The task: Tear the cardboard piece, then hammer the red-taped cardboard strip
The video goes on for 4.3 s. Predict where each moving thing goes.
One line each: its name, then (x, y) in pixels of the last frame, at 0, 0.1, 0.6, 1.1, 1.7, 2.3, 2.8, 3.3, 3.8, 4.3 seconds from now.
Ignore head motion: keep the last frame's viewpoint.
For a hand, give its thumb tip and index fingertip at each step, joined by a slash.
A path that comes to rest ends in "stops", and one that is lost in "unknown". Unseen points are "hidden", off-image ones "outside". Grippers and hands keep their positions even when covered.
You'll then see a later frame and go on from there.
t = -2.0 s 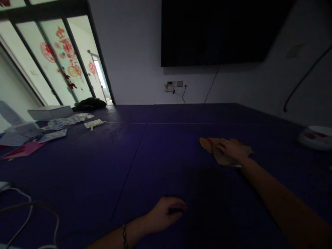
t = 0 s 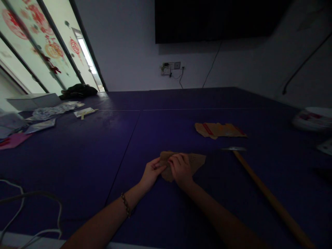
plain brown cardboard piece: (181, 165) (180, 164) (180, 164) (178, 163) (180, 164) (181, 165) (181, 165) (181, 162) (175, 159) (174, 160)
right hand: (170, 161)/(167, 163) (171, 161)/(168, 163) (168, 164)/(163, 160) (178, 162)/(173, 156) (169, 162)/(166, 163) (170, 162)/(167, 164) (168, 163)/(166, 165) (168, 166)/(166, 169) (180, 152)/(182, 154) (179, 153)/(181, 156)

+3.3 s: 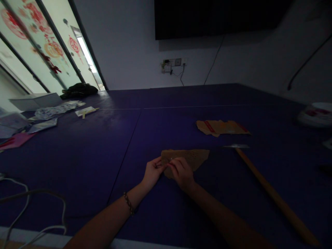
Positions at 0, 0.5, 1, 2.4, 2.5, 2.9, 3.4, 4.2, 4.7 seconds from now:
plain brown cardboard piece: (183, 160) (177, 157) (176, 158) (181, 161) (184, 163) (185, 163) (185, 164) (176, 157) (176, 160)
left hand: (170, 166)/(170, 158) (166, 161)/(165, 154) (166, 162)/(165, 154) (170, 167)/(170, 158) (171, 168)/(170, 159) (171, 169)/(171, 160) (169, 167)/(170, 160) (164, 161)/(165, 155) (165, 164)/(166, 156)
right hand: (170, 164)/(168, 167) (182, 150)/(184, 152) (181, 151)/(182, 154) (170, 162)/(169, 164) (169, 162)/(169, 162) (170, 162)/(168, 163) (170, 162)/(168, 164) (172, 166)/(171, 170) (173, 157)/(175, 157)

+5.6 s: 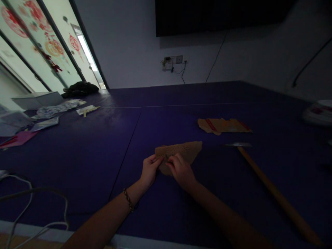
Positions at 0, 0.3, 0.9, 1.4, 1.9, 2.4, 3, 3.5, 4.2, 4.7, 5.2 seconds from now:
bunch of thin metal nails: hidden hidden hidden hidden hidden hidden hidden hidden hidden (167, 178) (157, 190)
left hand: (164, 159)/(165, 155) (167, 162)/(167, 157) (165, 159)/(166, 156) (168, 162)/(169, 156) (166, 160)/(167, 156) (164, 158)/(165, 157) (164, 159)/(164, 155) (164, 159)/(164, 156) (162, 157)/(161, 155) (159, 156)/(158, 154) (159, 155)/(158, 154)
right hand: (167, 163)/(168, 163) (168, 162)/(167, 160) (183, 150)/(182, 156) (173, 158)/(172, 160) (172, 158)/(171, 160) (172, 164)/(170, 165) (172, 159)/(171, 159) (172, 159)/(171, 159) (171, 160)/(169, 162) (162, 175)/(163, 176) (162, 194)/(160, 191)

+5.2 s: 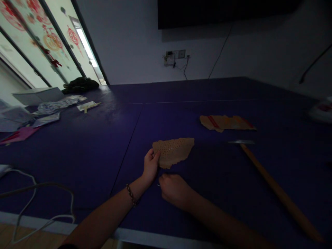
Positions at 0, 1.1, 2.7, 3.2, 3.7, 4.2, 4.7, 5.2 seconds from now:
plain brown cardboard piece: (172, 151) (135, 110) (147, 133) (172, 149) (177, 155) stops
bunch of thin metal nails: (159, 185) hidden hidden (109, 164) stops
left hand: (160, 152)/(160, 150) (117, 116)/(119, 113) (134, 128)/(136, 125) (158, 147)/(159, 144) (166, 160)/(166, 154) (165, 157)/(165, 154) (164, 156)/(165, 152) (165, 158)/(166, 155)
right hand: (164, 189)/(162, 186) (129, 162)/(128, 165) (103, 166)/(99, 168) (179, 154)/(176, 154) (176, 155)/(176, 156) (177, 157)/(176, 160) (177, 159)/(174, 161) (176, 158)/(176, 156)

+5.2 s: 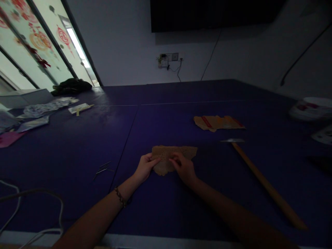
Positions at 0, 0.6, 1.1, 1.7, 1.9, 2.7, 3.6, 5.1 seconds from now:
plain brown cardboard piece: (172, 158) (173, 157) (170, 155) (110, 137) (115, 135) stops
left hand: (161, 160)/(162, 156) (160, 159)/(161, 157) (160, 158)/(160, 157) (111, 142)/(108, 136) (116, 140)/(100, 135) (171, 172)/(172, 179) (102, 176)/(104, 176) (139, 185)/(136, 192)
right hand: (172, 159)/(171, 157) (169, 162)/(169, 163) (170, 166)/(167, 166) (170, 163)/(170, 165) (170, 162)/(170, 164) (167, 167)/(166, 165) (160, 175)/(159, 175) unknown

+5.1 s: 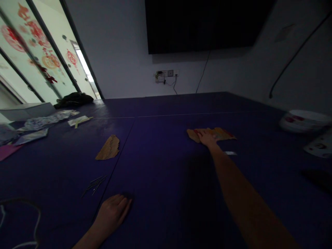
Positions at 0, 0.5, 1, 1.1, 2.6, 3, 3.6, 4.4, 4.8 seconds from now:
red-taped cardboard strip: hidden (168, 159) (174, 161) (174, 161) (101, 152) stops
wooden-handled hammer: (251, 191) (251, 191) (251, 191) (251, 191) hidden (246, 181) (212, 184) (137, 189) (71, 194)
left hand: (129, 203)/(126, 210) (150, 157)/(148, 157) (169, 153)/(168, 154) (175, 159)/(173, 156) (134, 164)/(131, 150) (155, 196)/(163, 187) (155, 195)/(162, 187) (141, 204)/(140, 195) (83, 196)/(76, 205)

